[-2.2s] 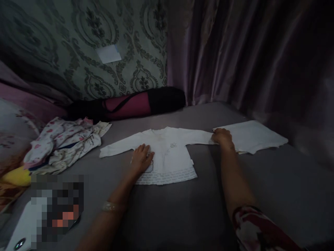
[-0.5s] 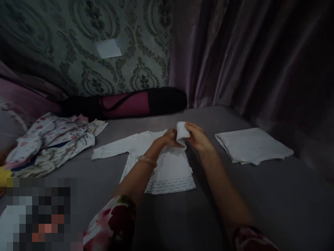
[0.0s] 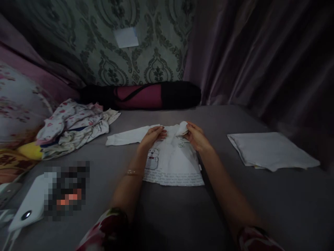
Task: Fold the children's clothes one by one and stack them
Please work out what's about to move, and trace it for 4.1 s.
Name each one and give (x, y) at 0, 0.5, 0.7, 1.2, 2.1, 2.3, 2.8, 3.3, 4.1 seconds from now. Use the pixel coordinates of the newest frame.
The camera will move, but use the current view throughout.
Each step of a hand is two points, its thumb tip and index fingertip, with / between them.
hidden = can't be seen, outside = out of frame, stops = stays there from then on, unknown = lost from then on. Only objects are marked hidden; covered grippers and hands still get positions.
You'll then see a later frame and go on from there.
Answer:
white baby shirt with bear print: (171, 155) (172, 155) (171, 155) (171, 155) (170, 155) (170, 156) (170, 155) (170, 157) (164, 155)
left hand: (165, 126)/(165, 129) (167, 131)/(164, 130) (167, 131)/(164, 131) (160, 130)/(158, 130) (158, 134)/(162, 132) (157, 136)/(161, 132) (157, 134)/(160, 130) (155, 133)/(159, 131) (133, 127)/(134, 126)
right hand: (185, 124)/(186, 123) (200, 119)/(191, 119) (217, 118)/(205, 117) (197, 124)/(192, 123) (176, 138)/(179, 132) (181, 137)/(186, 131) (179, 136)/(182, 129) (165, 138)/(168, 132) (155, 140)/(157, 132)

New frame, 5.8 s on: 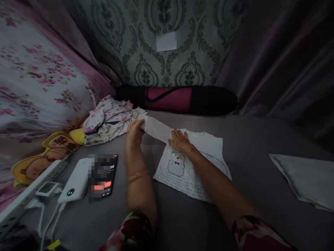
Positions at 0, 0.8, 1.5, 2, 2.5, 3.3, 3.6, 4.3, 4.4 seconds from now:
right hand: (169, 140)/(172, 131) (193, 132)/(187, 133) (204, 134)/(198, 134) (204, 140)/(205, 133) (203, 143)/(201, 133) (189, 144)/(194, 137) (196, 145)/(200, 138) (196, 144)/(196, 135) (194, 147)/(194, 138)

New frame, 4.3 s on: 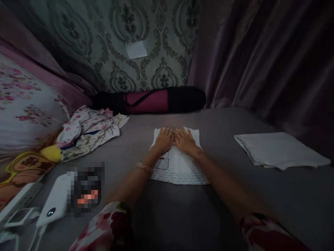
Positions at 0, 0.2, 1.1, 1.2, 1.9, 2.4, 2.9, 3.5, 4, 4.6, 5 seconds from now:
left hand: (173, 136)/(173, 129) (173, 139)/(173, 133) (174, 136)/(171, 130) (171, 136)/(167, 130) (166, 136)/(160, 132) (169, 137)/(167, 130) (174, 142)/(174, 134) (173, 167)/(173, 154) (170, 193)/(174, 176) (141, 174)/(140, 166) (147, 169)/(144, 164)
right hand: (177, 138)/(176, 131) (176, 141)/(175, 133) (180, 137)/(180, 130) (181, 137)/(181, 131) (186, 136)/(191, 131) (183, 136)/(185, 129) (177, 141)/(176, 134) (177, 170)/(174, 156) (180, 208)/(174, 185) (215, 174)/(211, 169) (209, 174)/(207, 167)

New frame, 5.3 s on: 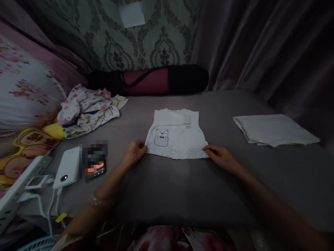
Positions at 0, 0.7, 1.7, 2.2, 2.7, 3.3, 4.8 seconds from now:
white baby shirt with bear print: (176, 134) (177, 133) (178, 119) stops
left hand: (146, 146)/(146, 146) (146, 146)/(150, 142) (156, 111)/(157, 112) (156, 112)/(155, 114) (154, 112)/(153, 116) (168, 115)/(168, 113) (175, 118)/(174, 113)
right hand: (207, 150)/(202, 151) (207, 148)/(202, 146) (197, 111)/(197, 111) (199, 112)/(198, 113) (200, 113)/(200, 115) (189, 113)/(189, 109) (176, 119)/(176, 113)

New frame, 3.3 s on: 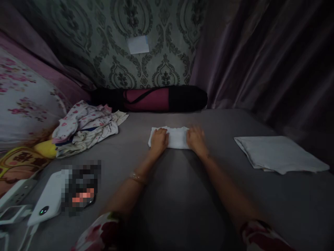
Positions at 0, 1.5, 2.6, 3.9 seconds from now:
left hand: (167, 134)/(167, 132) (174, 138)/(174, 132) (165, 136)/(160, 131) (169, 136)/(166, 130)
right hand: (188, 133)/(188, 128) (176, 139)/(175, 132) (182, 138)/(185, 132) (189, 135)/(192, 130)

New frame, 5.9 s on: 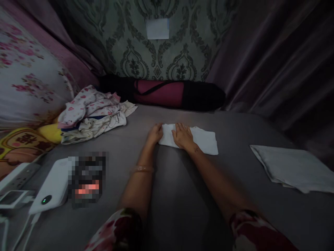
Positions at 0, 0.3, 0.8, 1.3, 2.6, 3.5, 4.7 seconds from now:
right hand: (173, 132)/(176, 125) (170, 133)/(173, 126) (160, 133)/(162, 124) (186, 139)/(186, 131) (207, 136)/(210, 131) (195, 136)/(199, 130) (203, 134)/(204, 130)

